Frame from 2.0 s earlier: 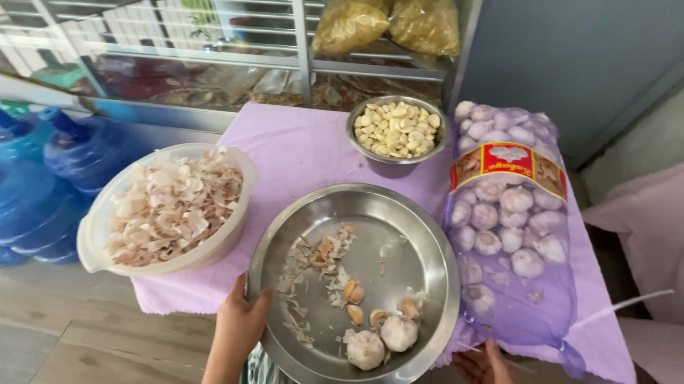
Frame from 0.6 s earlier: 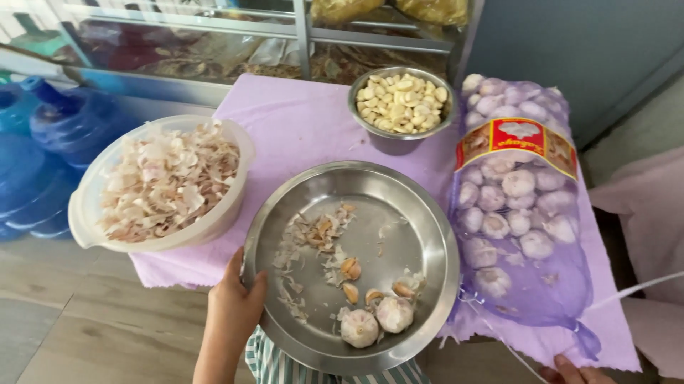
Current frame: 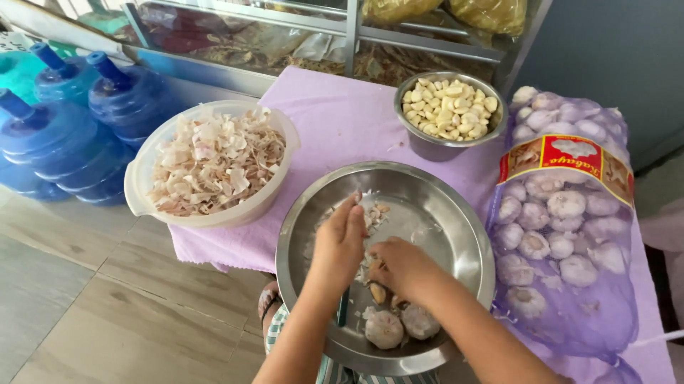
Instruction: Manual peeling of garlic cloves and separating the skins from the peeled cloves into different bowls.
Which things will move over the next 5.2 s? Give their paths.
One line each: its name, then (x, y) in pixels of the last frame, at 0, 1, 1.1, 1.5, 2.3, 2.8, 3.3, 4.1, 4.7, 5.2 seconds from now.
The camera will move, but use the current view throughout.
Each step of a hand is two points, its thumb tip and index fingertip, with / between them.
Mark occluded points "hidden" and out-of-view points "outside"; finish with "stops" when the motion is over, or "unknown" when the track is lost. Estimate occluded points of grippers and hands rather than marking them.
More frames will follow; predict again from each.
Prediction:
small dark-handled knife: (346, 272) (336, 213) (338, 213) (369, 215) (358, 215) (366, 217) (340, 213) (368, 219) (366, 215) (349, 208)
garlic clove: (379, 267) (380, 199) (382, 197) (380, 198) (375, 208) (377, 204) (380, 210) (382, 200) (383, 202) (376, 213)
left hand: (359, 214)/(365, 202) (360, 213)/(365, 211) (363, 219)/(365, 195) (369, 222)/(378, 198) (362, 219)/(369, 206) (366, 224)/(374, 204) (343, 216)/(347, 199) (368, 227)/(371, 198) (366, 221)/(373, 200) (350, 216)/(353, 195)
right hand: (367, 274)/(374, 258) (384, 195)/(381, 184) (386, 195)/(381, 184) (382, 199)/(377, 188) (379, 207)/(372, 195) (380, 209)/(372, 192) (381, 207)/(370, 193) (384, 200)/(379, 191) (385, 200)/(380, 191) (380, 215)/(380, 201)

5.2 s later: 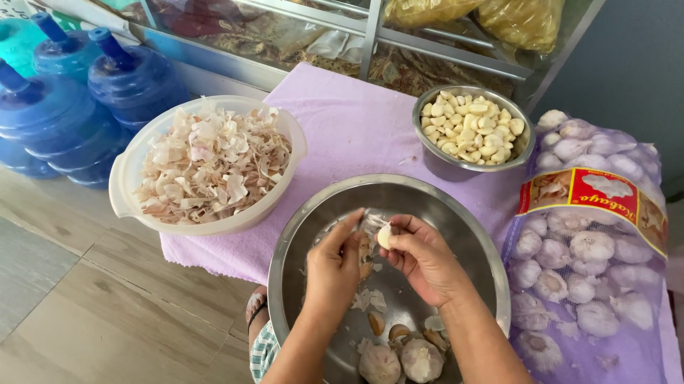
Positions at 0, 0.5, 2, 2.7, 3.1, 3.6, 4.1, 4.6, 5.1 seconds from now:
small dark-handled knife: (356, 229) (370, 243) (354, 257) (358, 229) (376, 241) (375, 239) (359, 278) (369, 269) (403, 281)
garlic clove: (385, 237) (386, 232) (387, 230) (391, 223) (387, 224) (389, 227) (389, 218) (393, 219) (399, 215)
left hand: (356, 239)/(362, 215) (374, 251)/(374, 221) (362, 239)/(369, 223) (356, 241)/(361, 217) (377, 253)/(378, 220) (372, 247)/(382, 224) (371, 244)/(382, 221) (378, 256)/(391, 233) (400, 281)/(418, 263)
right hand: (390, 240)/(390, 224) (388, 231)/(386, 219) (385, 239)/(385, 209) (388, 233)/(387, 214) (387, 234)/(384, 212) (385, 233)/(382, 213) (388, 229)/(383, 209) (400, 223)/(391, 205) (406, 216)/(397, 203)

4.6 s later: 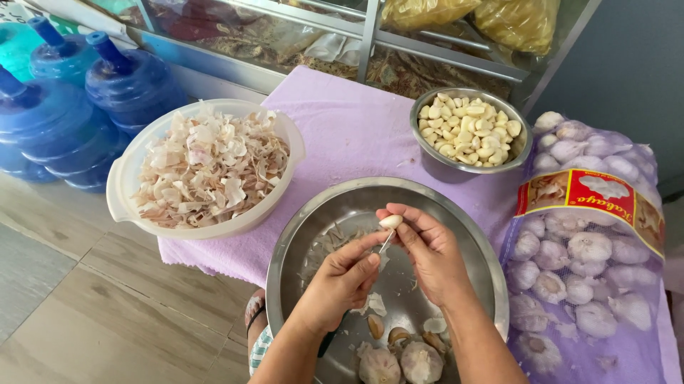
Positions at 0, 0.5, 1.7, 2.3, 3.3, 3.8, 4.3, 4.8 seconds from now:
small dark-handled knife: (368, 272) (402, 284) (382, 241) (367, 243) (382, 243) (371, 241) (352, 238) (354, 231)
garlic clove: (391, 222) (397, 217) (393, 225) (394, 225) (394, 227) (395, 229) (443, 171) hidden
left hand: (376, 259)/(389, 235) (399, 285)/(416, 266) (374, 253)/(386, 225) (372, 252)/(381, 225) (380, 257)/(390, 228) (371, 250)/(382, 227) (361, 245)/(365, 223) (355, 238)/(358, 223)
right hand: (398, 225)/(389, 208) (404, 219)/(395, 205) (397, 225)/(393, 218) (401, 222)/(393, 215) (400, 222)/(391, 216) (400, 222)/(389, 218) (451, 176)/(444, 164) (403, 200)/(396, 190)

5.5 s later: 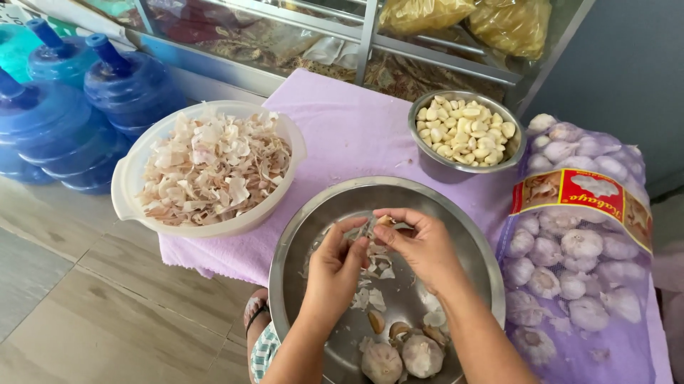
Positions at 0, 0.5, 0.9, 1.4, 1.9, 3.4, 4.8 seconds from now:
small dark-handled knife: (361, 235) (373, 235) (372, 235) (373, 233) (373, 238) (381, 245) (355, 234)
left hand: (364, 242)/(367, 224) (373, 246)/(374, 219) (373, 246)/(376, 223) (373, 246)/(378, 224) (378, 250)/(383, 225) (381, 256)/(387, 227) (362, 243)/(366, 221)
right hand: (375, 230)/(372, 214) (380, 233)/(374, 209) (379, 233)/(376, 211) (387, 229)/(380, 209) (394, 222)/(385, 201) (393, 224)/(386, 211) (394, 223)/(389, 210)

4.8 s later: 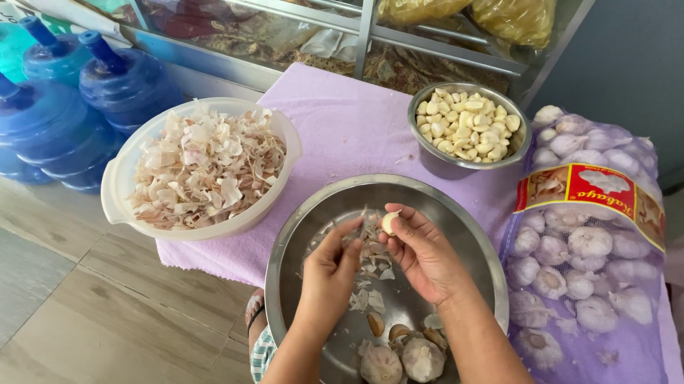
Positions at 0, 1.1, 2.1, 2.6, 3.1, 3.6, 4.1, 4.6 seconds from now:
small dark-handled knife: (352, 237) (372, 242) (374, 243) (365, 229) (332, 221) (372, 242) (357, 235) (368, 240)
garlic clove: (390, 223) (388, 225) (386, 238) (376, 234) (379, 240) (385, 226) stops
left hand: (359, 246)/(362, 223) (369, 251)/(378, 223) (373, 255)/(380, 222) (360, 245)/(367, 218) (340, 236)/(340, 206) (370, 256)/(378, 221) (359, 248)/(366, 218) (371, 255)/(376, 218)
right hand: (392, 224)/(387, 210) (390, 229)/(391, 218) (390, 231)/(387, 220) (378, 246)/(377, 221) (383, 247)/(371, 229) (386, 237)/(384, 219) (397, 228)/(390, 214) (393, 229)/(389, 208)

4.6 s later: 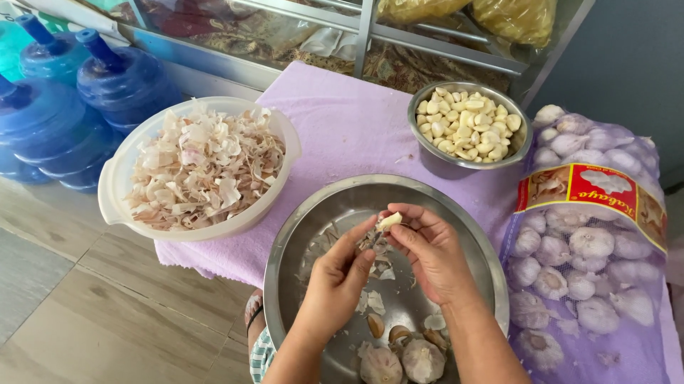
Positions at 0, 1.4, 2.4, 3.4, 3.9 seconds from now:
small dark-handled knife: (370, 241) (339, 230) (350, 227) (346, 239) (373, 244)
garlic clove: (390, 222) (399, 221) (416, 201) hidden hidden
garlic clove: (375, 324) (375, 324) (375, 324) (375, 313) (382, 218)
left hand: (373, 255)/(377, 219) (346, 243)/(351, 216) (354, 244)/(359, 214) (356, 245)/(359, 224) (375, 256)/(379, 226)
right hand: (394, 229)/(391, 208) (397, 230)/(399, 208) (421, 205)/(424, 190) (377, 302)/(374, 299) (388, 224)/(381, 205)

